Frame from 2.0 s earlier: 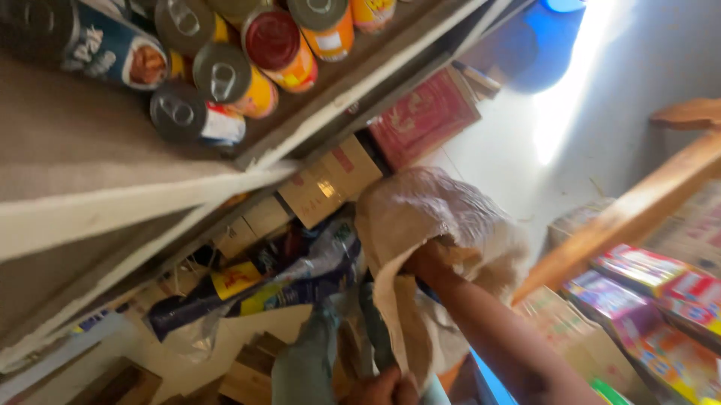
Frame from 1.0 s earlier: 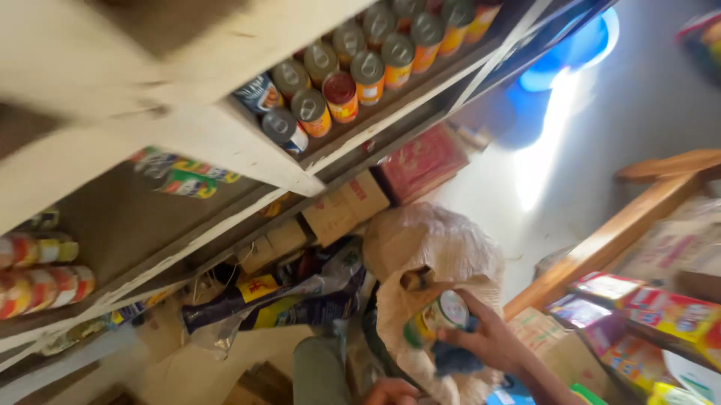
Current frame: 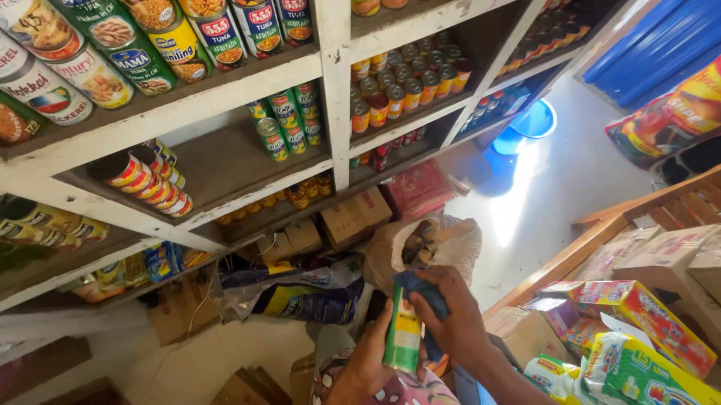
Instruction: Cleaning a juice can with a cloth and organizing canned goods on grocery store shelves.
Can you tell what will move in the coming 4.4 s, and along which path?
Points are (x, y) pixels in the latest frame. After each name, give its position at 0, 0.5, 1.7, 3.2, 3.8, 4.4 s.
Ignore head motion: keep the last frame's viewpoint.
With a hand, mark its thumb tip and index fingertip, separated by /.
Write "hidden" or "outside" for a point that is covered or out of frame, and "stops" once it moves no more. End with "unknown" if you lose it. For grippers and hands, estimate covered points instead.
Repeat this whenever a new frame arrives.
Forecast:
green juice can: (404, 328) (387, 322) (373, 334) (394, 364) (393, 384) (372, 364)
blue cloth: (424, 299) (435, 278) outside (430, 328) (396, 330) (419, 369)
left hand: (385, 304)/(423, 317) (377, 303)/(400, 296) (348, 313)/(379, 310) (375, 334)/(404, 335) (401, 375)/(402, 351) (377, 348)/(377, 325)
right hand: (413, 300)/(419, 276) (435, 262)/(435, 250) outside (473, 307)/(425, 310) (435, 349)/(419, 333) (425, 377)/(414, 352)

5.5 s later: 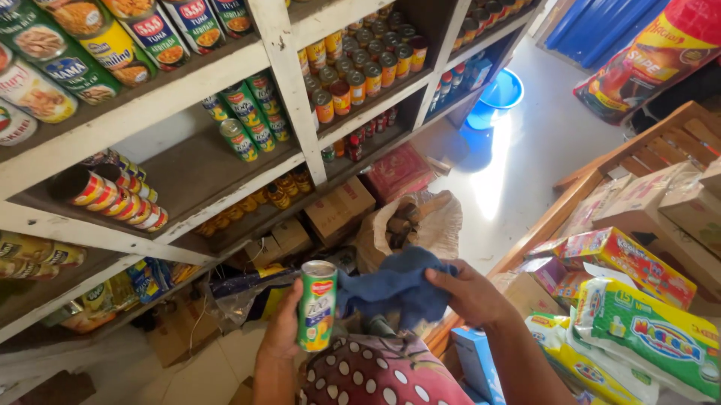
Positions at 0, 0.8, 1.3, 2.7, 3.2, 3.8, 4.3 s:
green juice can: (318, 306) (319, 303) (312, 329) (326, 314) (367, 314) (323, 309) (336, 329)
blue cloth: (397, 288) (384, 288) (393, 305) (427, 257) (416, 263) (389, 261) (399, 276)
left hand: (298, 282)/(330, 282) (294, 281)/(321, 286) (283, 304)/(317, 311) (318, 293)/(339, 290) (359, 289)/(384, 295) (339, 305)/(327, 287) (322, 310)/(347, 292)
right hand: (430, 273)/(421, 287) (438, 272)/(392, 283) (459, 274)/(421, 285) (443, 252)/(431, 231) (449, 245)/(423, 231) (455, 241)/(450, 227) (453, 235)/(436, 240)

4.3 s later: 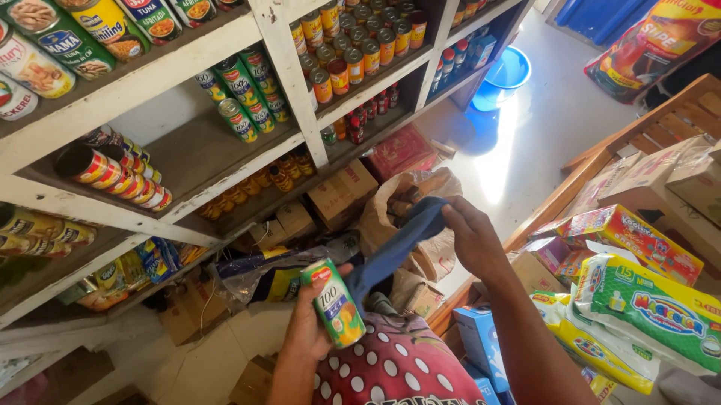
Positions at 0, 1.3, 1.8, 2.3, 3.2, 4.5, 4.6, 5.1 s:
green juice can: (333, 303) (314, 308) (316, 303) (303, 319) (338, 320) (358, 296) (365, 296) (372, 286)
blue cloth: (394, 250) (378, 232) (392, 277) (405, 283) (388, 283) (422, 262) (410, 253) (370, 314)
left hand: (319, 283)/(344, 267) (330, 310)/(329, 277) (307, 289)/(325, 259) (297, 300)/(323, 269) (323, 300)/(350, 296) (331, 264)/(368, 278) (337, 264)/(379, 278) (356, 258)/(388, 274)
right hand: (448, 206)/(431, 213) (441, 200)/(433, 189) (458, 188)/(437, 187) (438, 238)/(413, 238) (445, 237)/(413, 247) (421, 254)/(429, 244) (406, 260)/(418, 233) (368, 346)/(371, 322)

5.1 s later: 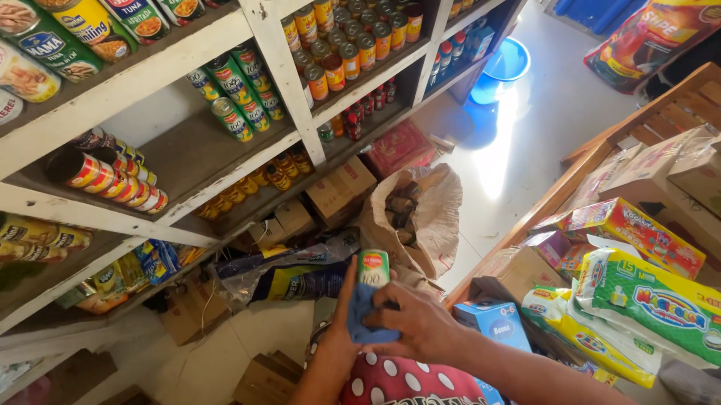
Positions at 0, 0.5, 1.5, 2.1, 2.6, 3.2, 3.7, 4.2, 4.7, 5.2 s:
green juice can: (372, 287) (375, 308) (375, 297) (374, 307) (380, 304) (369, 300) (378, 307) (377, 312) (378, 304) (370, 297)
blue cloth: (370, 317) (383, 286) (386, 328) (382, 268) (392, 266) (393, 305) (378, 329) (386, 277) (406, 256) (387, 304)
left hand: (355, 259)/(387, 274) (359, 269)/(388, 276) (360, 268)/(379, 285) (357, 269)/(383, 279) (355, 270)/(381, 277) (339, 270)/(376, 278) (367, 275)/(390, 292) (368, 271)/(394, 291) (366, 272)/(386, 283) (357, 270)/(382, 277)
right hand: (368, 349)/(371, 325) (375, 301)/(373, 273) (377, 343)/(371, 328) (374, 277)/(376, 254) (378, 276)/(386, 248) (382, 312)/(388, 294) (370, 348)/(370, 336) (379, 287)/(382, 272) (397, 262)/(402, 243) (375, 320)/(374, 305)

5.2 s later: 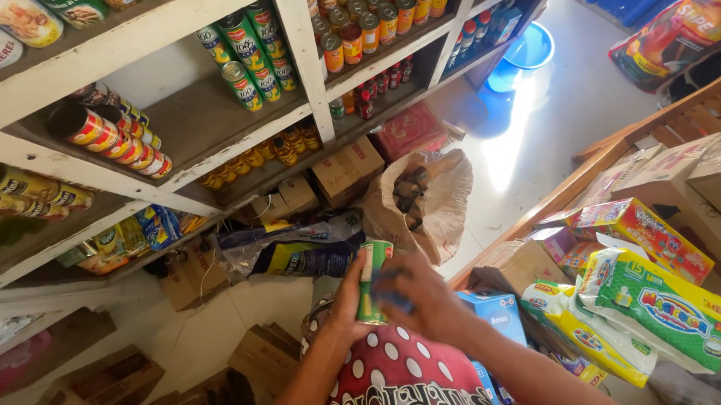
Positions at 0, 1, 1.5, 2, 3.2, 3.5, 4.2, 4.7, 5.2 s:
green juice can: (374, 282) (387, 287) (382, 284) (390, 286) (380, 284) (390, 282) (382, 290) (377, 286) (381, 284)
blue cloth: (393, 291) (391, 313) (400, 293) (388, 326) (393, 281) (381, 322) (392, 274) (402, 242) (393, 286)
left hand: (363, 254)/(387, 263) (375, 260)/(393, 273) (371, 264)/(397, 260) (370, 262)/(403, 271) (370, 261)/(391, 266) (374, 267)/(394, 272) (373, 263)/(392, 249) (365, 263)/(382, 250) (365, 261)/(386, 266)
right hand: (380, 306)/(380, 291) (384, 329)/(383, 305) (390, 310)/(388, 279) (384, 339)/(376, 322) (382, 293)/(384, 275) (376, 337)/(373, 321) (380, 288)/(383, 277) (391, 252)/(394, 234) (384, 295)/(383, 279)

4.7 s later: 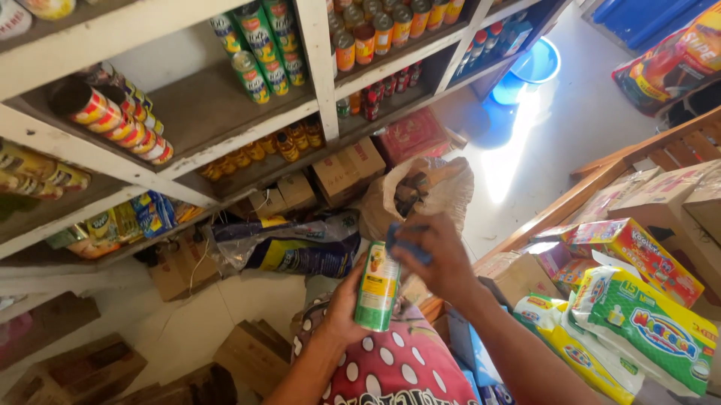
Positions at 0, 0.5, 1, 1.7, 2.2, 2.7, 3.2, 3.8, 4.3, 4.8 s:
green juice can: (377, 287) (381, 285) (381, 286) (401, 298) (391, 302) (378, 296) (381, 286) (387, 295) (377, 291) (341, 265)
blue cloth: (407, 244) (395, 288) (411, 317) (435, 249) (416, 287) (406, 262) (417, 225) (414, 260) (402, 266) (399, 309)
left hand: (367, 263)/(384, 251) (366, 262)/(387, 267) (364, 257)/(393, 267) (396, 285)/(402, 262) (386, 267)/(398, 259) (366, 261)/(381, 264) (366, 257)/(383, 268) (369, 263)/(390, 275) (362, 259)/(384, 272) (316, 247)/(342, 244)
right hand: (395, 254)/(399, 236) (386, 297)/(385, 280) (398, 331)/(401, 310) (423, 255)/(436, 223) (401, 301)/(412, 284) (398, 262)/(401, 246) (405, 232)/(422, 204) (404, 251)/(417, 235) (389, 262)/(407, 235) (403, 294)/(395, 276)

